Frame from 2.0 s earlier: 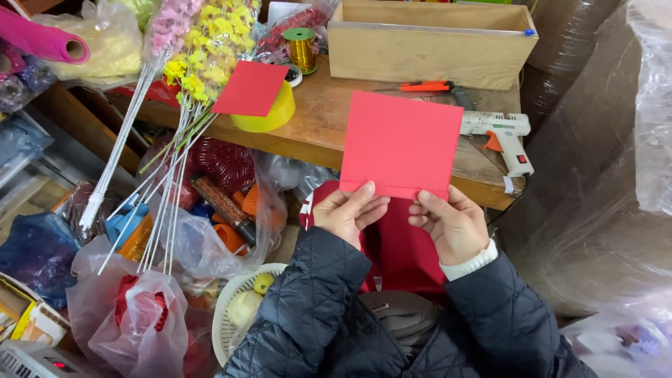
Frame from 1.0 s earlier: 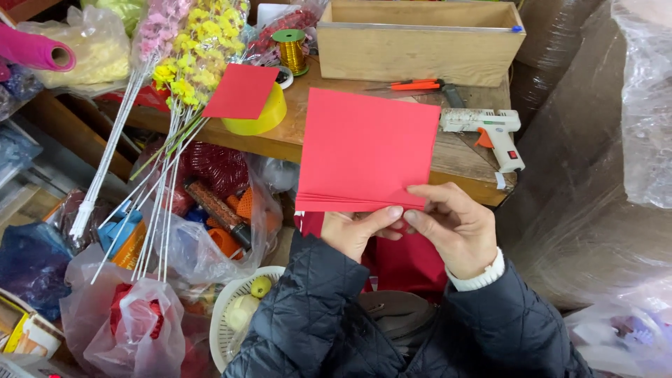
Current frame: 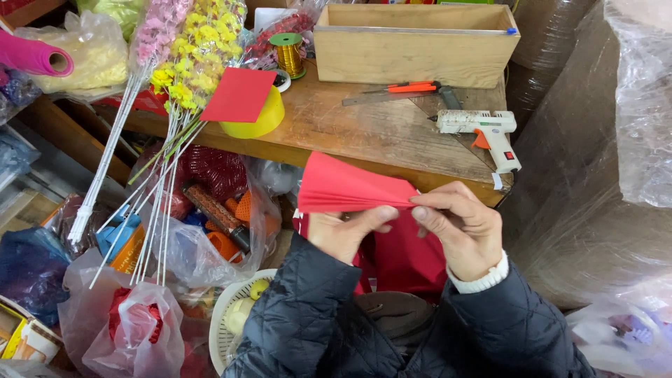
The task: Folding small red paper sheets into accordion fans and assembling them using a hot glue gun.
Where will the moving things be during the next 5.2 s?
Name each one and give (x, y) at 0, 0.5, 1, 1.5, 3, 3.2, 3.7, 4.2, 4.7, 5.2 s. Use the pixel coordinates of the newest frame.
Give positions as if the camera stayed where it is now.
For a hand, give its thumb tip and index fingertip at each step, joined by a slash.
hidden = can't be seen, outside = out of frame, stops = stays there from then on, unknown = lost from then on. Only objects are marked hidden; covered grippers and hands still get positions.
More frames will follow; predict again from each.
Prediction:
partly pleated red paper sheet: (349, 189) (354, 187) (383, 206) (387, 228) (383, 232) (386, 234) (386, 245) (390, 243) (387, 233) (404, 215)
left hand: (393, 208)/(382, 194) (389, 205)/(384, 203) (399, 204)/(380, 183) (394, 200)/(387, 185) (395, 198)/(388, 186) (396, 203)/(391, 191) (404, 211)/(402, 202) (404, 209)/(403, 202) (372, 189)/(371, 181) (395, 222)/(393, 203)
right hand: (413, 210)/(414, 200) (405, 211)/(408, 202) (406, 213)/(408, 207) (410, 214)/(410, 209) (408, 214)/(404, 213) (404, 211)/(401, 211) (405, 221)/(401, 223) (409, 220)/(404, 222) (459, 212)/(451, 215) (445, 208)/(442, 208)

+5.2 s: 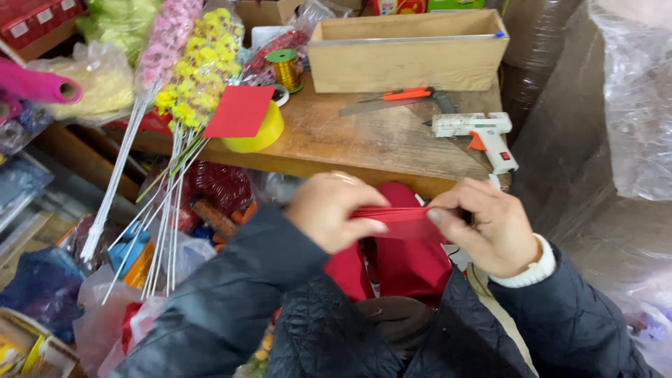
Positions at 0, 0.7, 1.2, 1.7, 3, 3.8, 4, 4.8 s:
partly pleated red paper sheet: (394, 220) (407, 239) (402, 180) (366, 162) (320, 191) (332, 192) (337, 197) (379, 217)
left hand: (385, 227)/(382, 209) (351, 233)/(367, 231) (363, 214)/(365, 204) (358, 201)/(354, 202) (388, 218)/(362, 193) (378, 217)/(369, 208) (389, 220)/(377, 208) (370, 220)/(361, 177)
right hand: (433, 212)/(430, 211) (451, 190)/(449, 194) (413, 213)/(416, 193) (465, 156)/(493, 119) (386, 217)/(385, 205) (391, 218)/(389, 209) (395, 220)/(391, 214) (411, 230)/(407, 220)

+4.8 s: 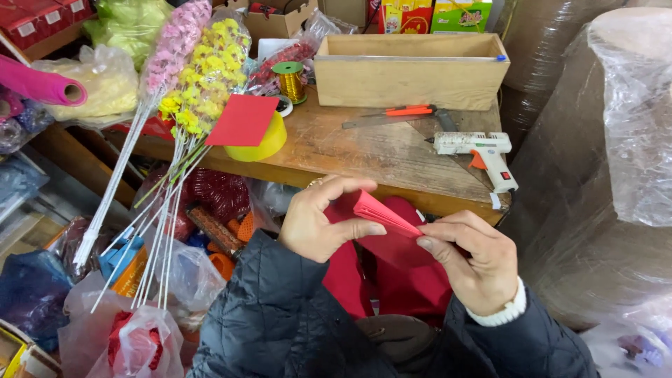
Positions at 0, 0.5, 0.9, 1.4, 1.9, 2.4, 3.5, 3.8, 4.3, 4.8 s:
partly pleated red paper sheet: (391, 227) (387, 249) (384, 254) (397, 263) (400, 265) (392, 255) (400, 271) (400, 276) (407, 206) (407, 206)
left hand: (383, 230)/(374, 187) (388, 215)/(383, 208) (392, 219)/(380, 212) (409, 230)/(405, 218) (413, 227)/(415, 218) (399, 208)/(399, 204) (382, 253)/(370, 250) (363, 261)/(358, 264) (372, 235)/(372, 234) (386, 235)/(380, 234)
right hand: (422, 240)/(419, 230) (424, 243)/(423, 236) (412, 236)/(406, 233) (410, 232)/(407, 234) (412, 233)/(411, 240) (418, 243)/(419, 249) (451, 268)/(455, 271) (457, 254)/(465, 256) (420, 219)/(419, 196) (396, 203)/(404, 201)

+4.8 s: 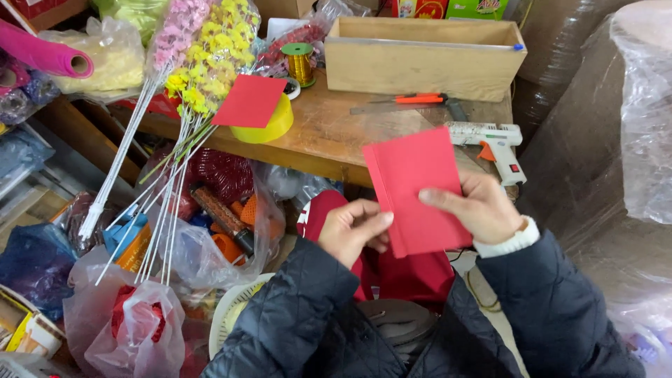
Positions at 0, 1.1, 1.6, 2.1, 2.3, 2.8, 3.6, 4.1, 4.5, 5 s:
partly pleated red paper sheet: (418, 191) (387, 173) (397, 171) (381, 180) (396, 174) (390, 177) (377, 197) (374, 207) (397, 208) (404, 224)
left hand: (395, 219)/(389, 218) (382, 202)/(383, 209) (362, 194)/(364, 199) (398, 216)/(388, 194) (378, 204)/(377, 202) (387, 207)/(381, 205) (396, 218)/(387, 198) (408, 223)/(396, 206) (389, 218)/(359, 163) (397, 190)/(389, 173)
right hand: (407, 188)/(416, 186) (430, 205)/(434, 193) (440, 208)/(465, 192) (424, 221)/(433, 199) (438, 214)/(446, 192) (431, 221)/(440, 203) (433, 222)/(434, 211) (415, 227)/(419, 214) (429, 226)/(431, 221) (433, 227)/(438, 221)

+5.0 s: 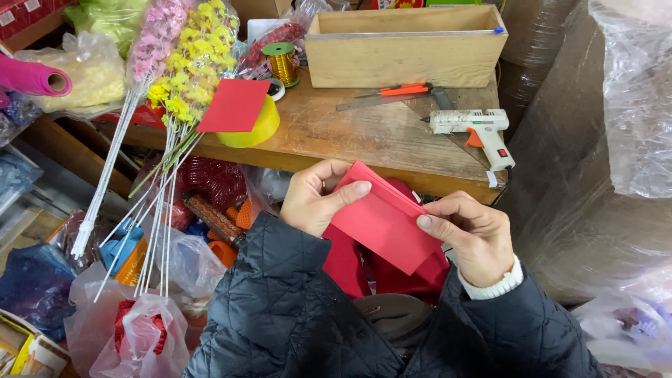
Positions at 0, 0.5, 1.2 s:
right hand: (415, 219)/(419, 212) (414, 228)/(419, 221) (402, 226)/(407, 227)

